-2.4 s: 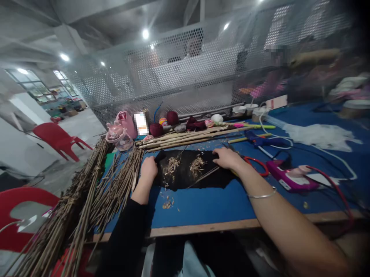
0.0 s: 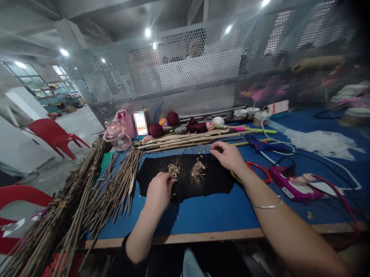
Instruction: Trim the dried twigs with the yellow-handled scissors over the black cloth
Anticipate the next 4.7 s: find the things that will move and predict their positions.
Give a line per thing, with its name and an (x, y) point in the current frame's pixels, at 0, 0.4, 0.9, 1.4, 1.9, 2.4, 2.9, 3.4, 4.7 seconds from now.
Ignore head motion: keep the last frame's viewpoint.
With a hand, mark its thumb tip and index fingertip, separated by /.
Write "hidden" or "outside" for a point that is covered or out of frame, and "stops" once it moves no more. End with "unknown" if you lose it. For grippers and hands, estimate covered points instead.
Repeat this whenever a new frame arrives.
small bunch of thin dried twigs: (203, 148) (205, 152) (204, 151) (210, 151) (208, 152) (192, 155) (173, 161) (168, 173) (173, 168)
left hand: (173, 180)/(174, 181) (175, 176)/(174, 176) (165, 157)/(166, 158) (166, 162)/(165, 159) (154, 164)/(151, 165) (163, 165)/(163, 165) (166, 163)/(162, 165) (169, 166)/(163, 165) (169, 166)/(163, 165)
right hand: (213, 151)/(212, 150) (214, 152)/(213, 153) (212, 152)/(211, 153) (213, 159)/(217, 156) (213, 159)/(213, 157) (193, 163)/(195, 161) (184, 164)/(185, 164) (173, 181)/(175, 176) (181, 171)/(180, 166)

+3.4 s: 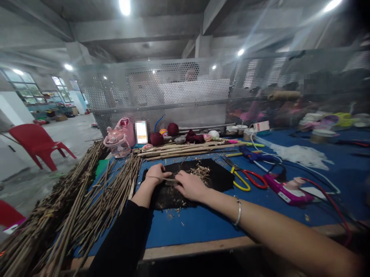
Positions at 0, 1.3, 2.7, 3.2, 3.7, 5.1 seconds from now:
small bunch of thin dried twigs: (169, 180) (175, 175) (172, 179) (169, 177) (166, 178) (165, 180)
left hand: (170, 174)/(164, 172) (171, 173)/(164, 172) (174, 169)/(172, 174) (170, 169)/(167, 177) (170, 171)/(161, 175) (169, 170)/(167, 166)
right hand: (176, 187)/(177, 183) (184, 177)/(182, 172) (183, 166)/(187, 168) (182, 160)/(185, 159) unknown

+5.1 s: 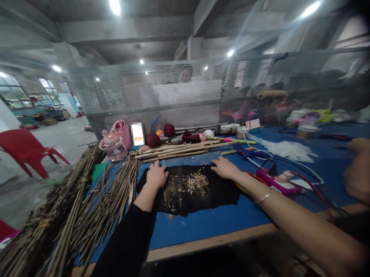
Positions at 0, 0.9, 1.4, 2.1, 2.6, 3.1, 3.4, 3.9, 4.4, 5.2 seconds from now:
yellow and red handled scissors: (247, 177) (247, 177) (247, 177) (247, 177) (247, 177) (244, 172) (215, 154) (210, 160) (198, 159) (205, 169)
small bunch of thin dried twigs: (164, 181) (166, 177) (167, 177) (169, 172) (173, 172) (183, 171) (183, 169) (186, 169) (182, 167) (183, 169)
left hand: (168, 171)/(166, 167) (170, 170)/(169, 171) (171, 171)/(169, 171) (172, 164)/(172, 168) (175, 168)/(176, 171) (186, 166)/(185, 167) (187, 166)/(186, 167) (196, 172)/(197, 176) (191, 171)/(192, 175) (191, 172)/(193, 177)
right hand: (214, 167)/(214, 165) (181, 161)/(182, 160) unknown

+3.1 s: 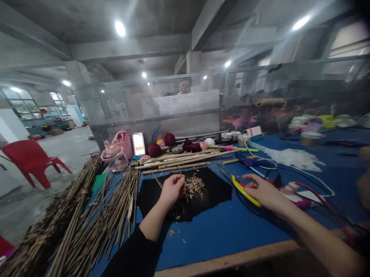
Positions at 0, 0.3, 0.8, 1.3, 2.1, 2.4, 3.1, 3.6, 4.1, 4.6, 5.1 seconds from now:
yellow and red handled scissors: (242, 185) (201, 177) (200, 187) (195, 185) (196, 188) stops
left hand: (185, 177)/(185, 177) (186, 177)/(186, 177) (196, 183)/(197, 187) (190, 182)/(192, 186) (191, 183)/(193, 188) stops
right hand: (239, 186)/(237, 178) (196, 180)/(193, 168) (194, 198)/(191, 177) (188, 195)/(185, 175) (189, 199)/(187, 177) (189, 197)/(187, 179) (190, 197)/(188, 177) (188, 198)/(187, 182) (189, 198)/(187, 178) (188, 199)/(187, 178) (188, 198)/(189, 185)

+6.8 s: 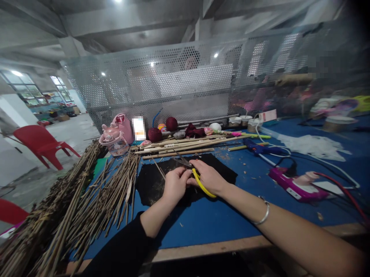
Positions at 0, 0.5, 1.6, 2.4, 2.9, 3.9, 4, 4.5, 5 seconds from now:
left hand: (191, 171)/(190, 179) (189, 170)/(193, 170) (188, 170)/(191, 171) (193, 173)/(196, 176) (190, 172)/(193, 170) (188, 169)/(191, 170) (188, 170)/(192, 171) (190, 170)/(195, 172) (191, 170)/(197, 169)
right hand: (187, 181)/(188, 164) (187, 179)/(189, 168) (186, 184)/(187, 167) (187, 186)/(188, 164) (187, 184)/(187, 166) (189, 181)/(189, 163) (189, 182)/(188, 164) (188, 187)/(187, 164) (189, 190)/(187, 162)

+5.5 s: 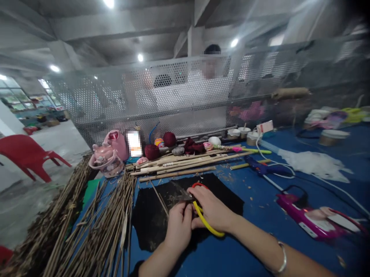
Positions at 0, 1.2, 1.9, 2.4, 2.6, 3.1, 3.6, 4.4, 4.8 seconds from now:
left hand: (192, 204)/(198, 205) (195, 207)/(201, 210) (190, 203)/(194, 207) (191, 205)/(195, 210) (191, 205)/(195, 211) (189, 204)/(192, 210) (188, 202)/(193, 208) (189, 203)/(194, 207) (186, 202)/(191, 204)
right hand: (192, 231)/(187, 193) (197, 227)/(191, 193) (188, 221)/(185, 188) (189, 223)/(185, 189) (189, 222)/(186, 189) (188, 224)/(186, 193) (189, 221)/(187, 190) (188, 224)/(185, 190) (186, 221)/(187, 200)

